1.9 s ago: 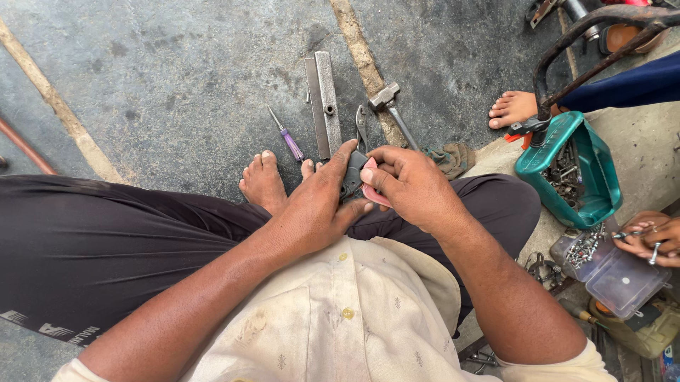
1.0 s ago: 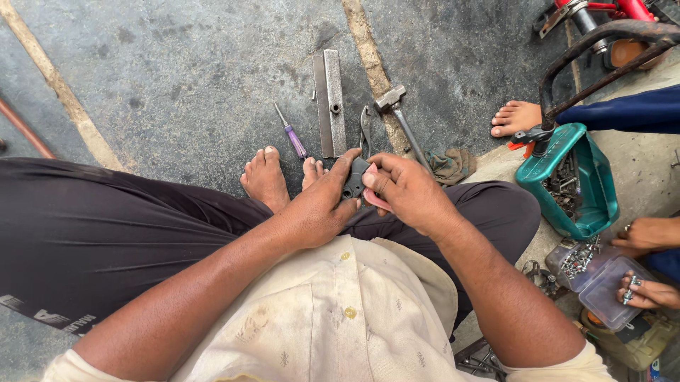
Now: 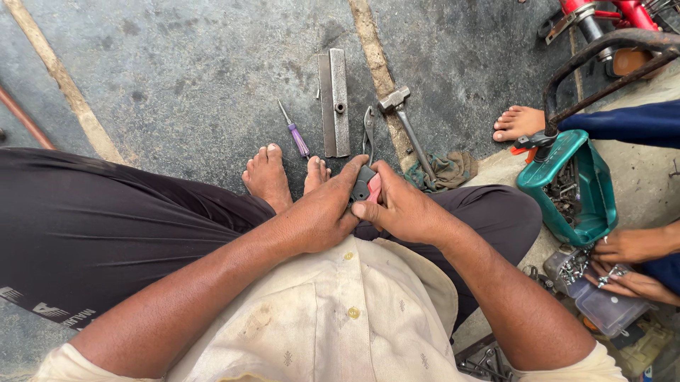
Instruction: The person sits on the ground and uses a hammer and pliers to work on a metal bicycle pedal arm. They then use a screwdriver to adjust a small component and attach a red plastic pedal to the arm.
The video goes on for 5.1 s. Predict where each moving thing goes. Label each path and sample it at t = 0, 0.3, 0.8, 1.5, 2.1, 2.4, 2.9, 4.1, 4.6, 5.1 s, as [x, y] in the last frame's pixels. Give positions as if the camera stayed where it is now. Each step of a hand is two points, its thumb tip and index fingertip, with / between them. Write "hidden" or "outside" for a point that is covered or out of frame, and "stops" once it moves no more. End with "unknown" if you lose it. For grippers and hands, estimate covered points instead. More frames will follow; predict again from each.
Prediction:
pink-red plastic brake lever: [374, 190] [372, 196] [370, 198] [369, 196] [364, 198] [359, 186] [353, 190] [349, 191] [346, 196] [344, 200]
black lever mounting bracket: [361, 185] [359, 190] [355, 192] [355, 190] [343, 211] [336, 199] [337, 199] [333, 199] [330, 204] [330, 210]
left hand: [356, 212]/[363, 154] [357, 214]/[364, 154] [342, 220]/[361, 159] [354, 216]/[361, 159] [354, 184]/[354, 158] [339, 155]/[358, 160] [338, 157]/[355, 171] [315, 154]/[313, 170] [317, 162]/[310, 172] [341, 161]/[348, 184]
right hand: [355, 204]/[368, 175] [349, 221]/[365, 188] [365, 221]/[360, 172] [360, 217]/[361, 170] [345, 233]/[345, 166] [361, 210]/[370, 186] [356, 211]/[371, 203] [354, 213]/[363, 203] [352, 218]/[362, 207] [350, 221]/[359, 211]

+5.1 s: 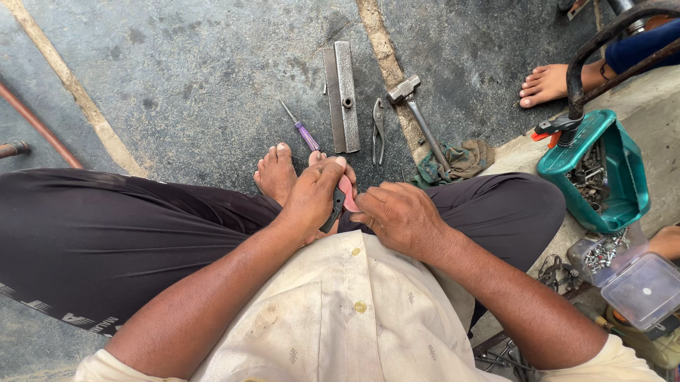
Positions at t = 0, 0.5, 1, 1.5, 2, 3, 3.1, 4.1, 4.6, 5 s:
pink-red plastic brake lever: [348, 198] [348, 215] [325, 199] [326, 200] [327, 215] [328, 231] [327, 232] [310, 215] [309, 218] [316, 222]
black lever mounting bracket: [335, 209] [326, 220] [297, 203] [300, 209] [313, 227] [313, 247] [313, 248] [309, 245] [310, 251] [314, 255]
left hand: [344, 159]/[352, 182] [328, 178]/[340, 190] [292, 163]/[313, 177] [296, 164]/[313, 180] [305, 183]/[326, 189] [285, 167]/[286, 142] [286, 167]/[284, 143] [278, 168]/[273, 139] [285, 168]/[271, 144] [297, 171]/[310, 172]
right hand: [355, 220]/[363, 210] [355, 165]/[358, 161] [310, 77]/[314, 77] [311, 78]/[307, 71] [335, 237]/[335, 213] [341, 256]/[341, 239] [339, 256]/[342, 240] [317, 235]/[321, 230] [316, 243]/[321, 236] [322, 246]/[328, 240]

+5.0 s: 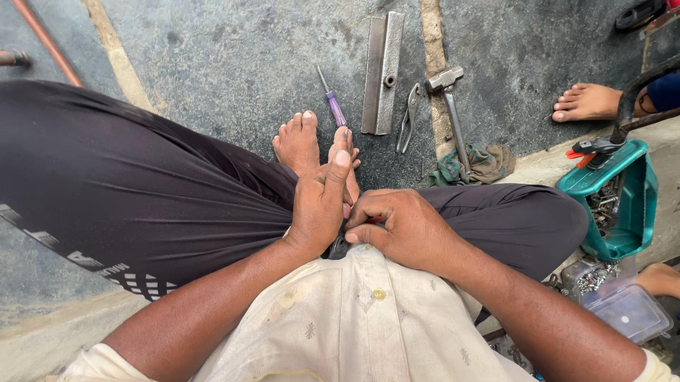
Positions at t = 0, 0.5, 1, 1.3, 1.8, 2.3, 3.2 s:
pink-red plastic brake lever: [346, 211] [357, 201] [388, 151] [388, 141] [386, 121] [390, 61] [373, 51]
black lever mounting bracket: [339, 244] [336, 224] [365, 181] [367, 178] [377, 159] [376, 90] [374, 76]
left hand: [339, 155]/[344, 157] [316, 124]/[328, 157] [332, 103]/[349, 140] [331, 103]/[348, 134] [346, 89]/[351, 118] [371, 66]/[370, 76] [359, 53]/[359, 62]
right hand: [350, 236]/[355, 231] [362, 209]/[367, 183] [381, 169]/[355, 150] [382, 158]/[352, 143] [379, 142]/[356, 125] [389, 86]/[381, 74] [436, 115]/[444, 109]

